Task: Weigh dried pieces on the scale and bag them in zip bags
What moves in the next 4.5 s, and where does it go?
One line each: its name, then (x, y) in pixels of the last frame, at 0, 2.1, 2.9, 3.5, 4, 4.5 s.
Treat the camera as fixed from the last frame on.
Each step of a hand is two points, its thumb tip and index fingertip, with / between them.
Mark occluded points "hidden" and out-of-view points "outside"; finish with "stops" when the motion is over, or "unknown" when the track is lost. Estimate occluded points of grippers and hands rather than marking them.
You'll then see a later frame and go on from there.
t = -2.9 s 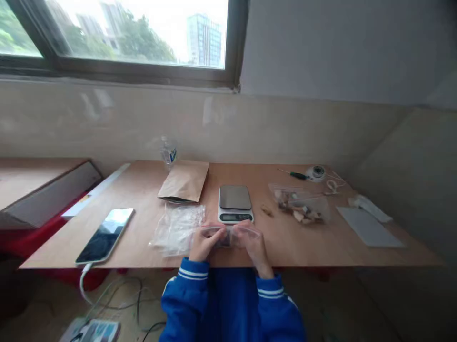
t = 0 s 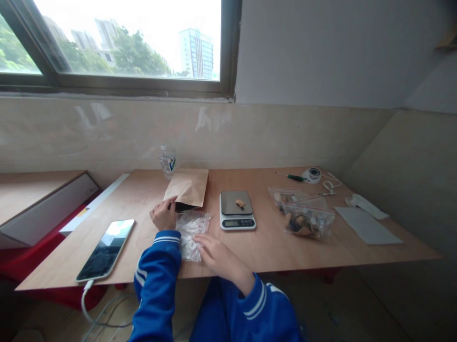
left hand: (174, 200)/(175, 197) (184, 206)/(185, 203) stops
right hand: (199, 248)/(190, 241) (186, 214)/(185, 211) (229, 203)/(228, 199) (239, 194)/(236, 191) (204, 224)/(193, 218) (178, 203)/(181, 202)

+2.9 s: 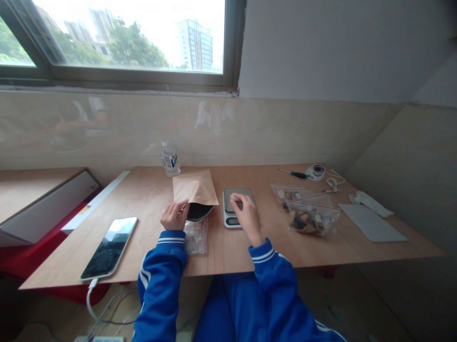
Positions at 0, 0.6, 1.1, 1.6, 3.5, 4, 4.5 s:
right hand: (232, 200)/(232, 196) (242, 191)/(240, 188) (207, 222)/(196, 216) (180, 200)/(183, 199) (188, 212)/(184, 205) unknown

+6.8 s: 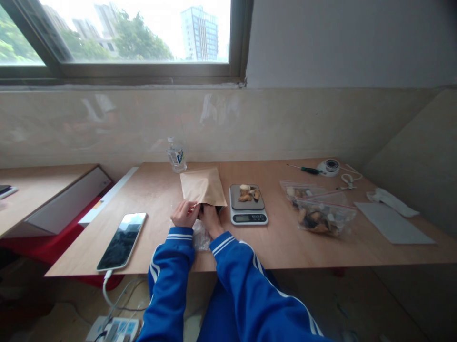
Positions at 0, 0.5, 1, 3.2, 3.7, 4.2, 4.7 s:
dark brown dried piece: hidden hidden hidden hidden (212, 215) (248, 200) (248, 200)
right hand: (198, 207)/(195, 205) (233, 191)/(232, 195) (239, 217)/(236, 209) (198, 206)/(196, 207) (216, 217)/(213, 208) (255, 203)/(250, 197) (227, 234)/(216, 236)

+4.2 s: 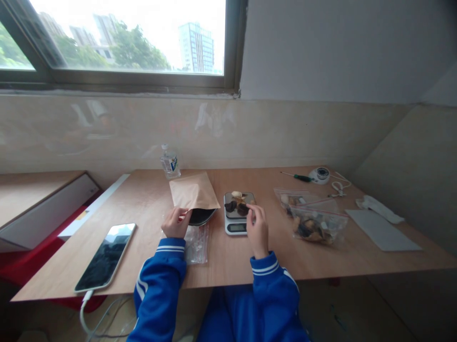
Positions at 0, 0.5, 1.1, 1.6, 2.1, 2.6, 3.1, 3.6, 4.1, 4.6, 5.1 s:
curved dark dried slice: hidden hidden hidden hidden hidden (197, 221) (246, 205) hidden hidden hidden hidden
right hand: (250, 212)/(245, 206) (221, 246)/(210, 248) (221, 247)/(210, 250) (184, 214)/(179, 209) (188, 212)/(185, 213) (196, 225)/(195, 216) (240, 216)/(241, 209) (248, 221)/(241, 216) (256, 204)/(250, 198) (269, 222)/(261, 219) (262, 222)/(256, 220)

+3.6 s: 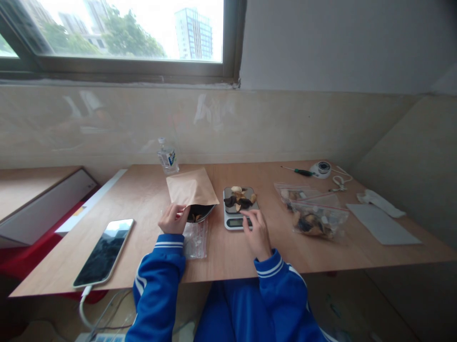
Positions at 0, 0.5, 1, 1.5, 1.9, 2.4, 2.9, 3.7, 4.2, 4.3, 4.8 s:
curved dark dried slice: hidden hidden hidden hidden (248, 196) (263, 205) stops
right hand: (247, 217)/(241, 211) (255, 199)/(249, 193) (269, 217)/(261, 214) (262, 217)/(255, 215) (254, 199)/(249, 194) (268, 204)/(269, 199) (197, 222)/(185, 220) (261, 197)/(258, 194) (270, 215)/(264, 215) stops

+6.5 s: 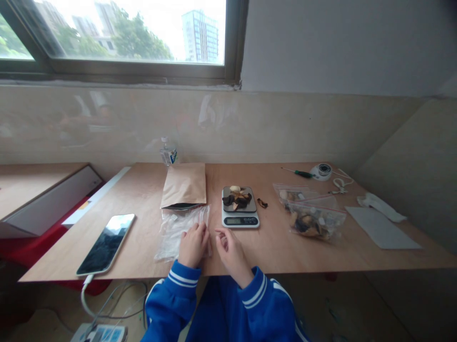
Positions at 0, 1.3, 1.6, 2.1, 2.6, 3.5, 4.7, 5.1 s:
clear zip bag with red strip: (184, 233) (218, 223) (219, 222) (219, 223) (218, 219) (217, 215) (218, 219) (218, 219)
handful of pale dried pieces: (236, 190) (236, 190) (236, 190) (236, 190) (236, 190) (236, 190) (236, 190) (215, 215)
dark dried piece: (228, 200) (228, 200) (228, 200) (228, 200) (228, 200) (226, 199) (215, 216) (219, 220)
dark brown dried piece: (242, 203) (242, 203) (245, 198) (232, 208) (222, 215) (213, 211) (212, 213) (210, 215)
left hand: (207, 230)/(208, 234) (216, 215)/(217, 228) (218, 213)/(218, 227) (217, 214)/(220, 225) (219, 218)/(222, 227) (211, 218)/(215, 226) stops
right hand: (217, 238)/(213, 232) (240, 203)/(240, 198) (243, 195)/(244, 194) (225, 207)/(226, 208) (228, 211)/(223, 213) (226, 202)/(228, 198) (236, 193)/(233, 186) (223, 194)/(220, 189)

